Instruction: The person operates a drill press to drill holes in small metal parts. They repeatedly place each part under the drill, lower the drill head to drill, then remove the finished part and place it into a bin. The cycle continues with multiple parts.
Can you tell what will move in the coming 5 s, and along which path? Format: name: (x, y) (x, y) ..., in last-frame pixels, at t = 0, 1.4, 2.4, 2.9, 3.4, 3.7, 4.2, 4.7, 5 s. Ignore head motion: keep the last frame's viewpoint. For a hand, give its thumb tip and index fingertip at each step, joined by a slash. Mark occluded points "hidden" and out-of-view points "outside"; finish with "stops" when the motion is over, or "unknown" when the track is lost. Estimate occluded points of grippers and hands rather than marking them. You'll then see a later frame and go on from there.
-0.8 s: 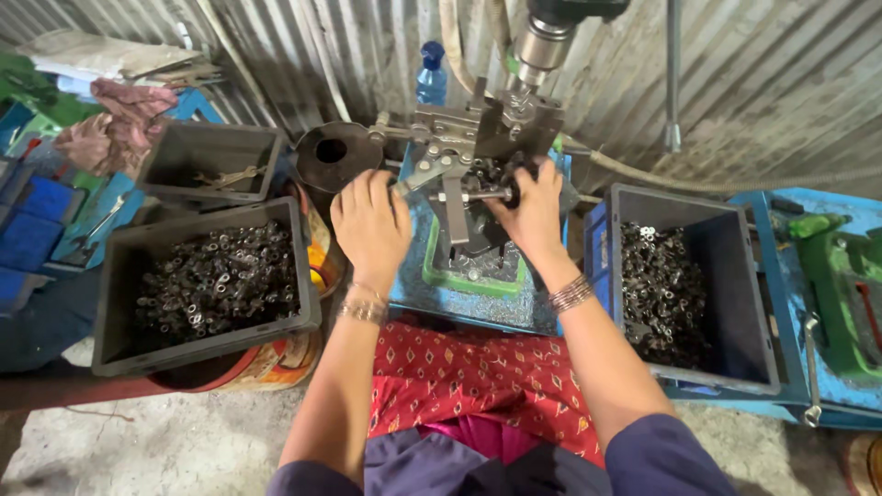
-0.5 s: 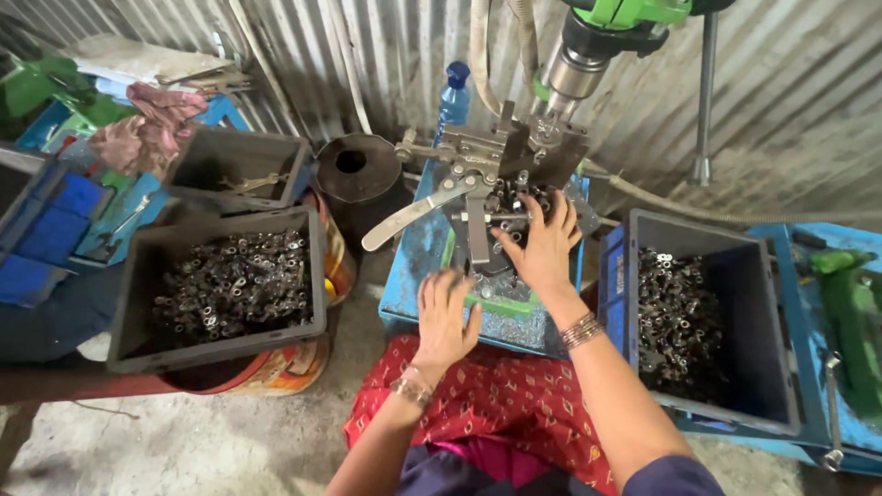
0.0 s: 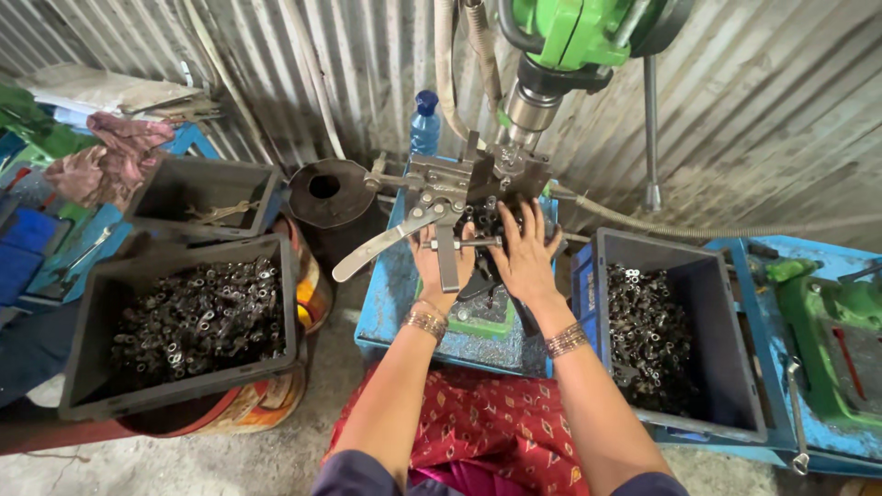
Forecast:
silver toggle clamp lever: (372, 249) (372, 249) (372, 249) (372, 249) (381, 220) (402, 200) stops
three-spoke drill press feed handle: (650, 110) (650, 110) (650, 110) (650, 110) (650, 110) (650, 110) outside (687, 40) (668, 71)
small dark metal part: hidden (507, 270) (518, 209) (515, 200) hidden hidden hidden hidden hidden
left hand: (469, 226)/(450, 214) (430, 372)/(418, 347) (424, 362)/(425, 350) (425, 366)/(424, 350) (403, 183)/(383, 152) (423, 179)/(411, 150) (417, 180)/(408, 162) stops
right hand: (489, 246)/(499, 209) (493, 265)/(498, 257) (526, 188)/(522, 193) (538, 178)/(528, 181) (621, 307)/(619, 300) (698, 285)/(694, 279) outside (860, 133)/(776, 180) (699, 174)/(699, 146)

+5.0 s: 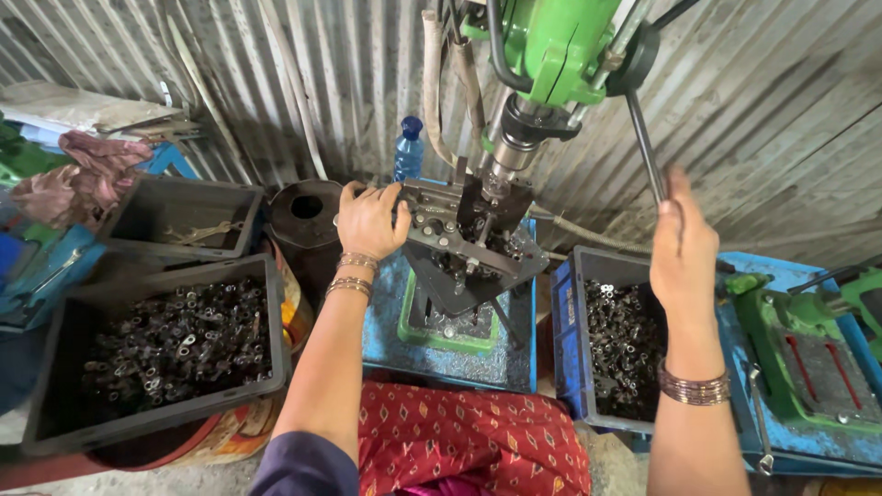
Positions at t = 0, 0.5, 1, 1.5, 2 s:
silver toggle clamp lever: (389, 225) (387, 223) (387, 226) (367, 241) (367, 241)
three-spoke drill press feed handle: (637, 110) (621, 100) (623, 80) (623, 73) (649, 57)
left hand: (403, 203)/(398, 188) (403, 202)/(398, 188) (402, 202)/(397, 187) (576, 225)/(618, 194) (586, 228)/(634, 177)
right hand: (667, 199)/(665, 175) (600, 194)/(624, 200) (594, 185)/(618, 185) (587, 215)/(611, 198) outside

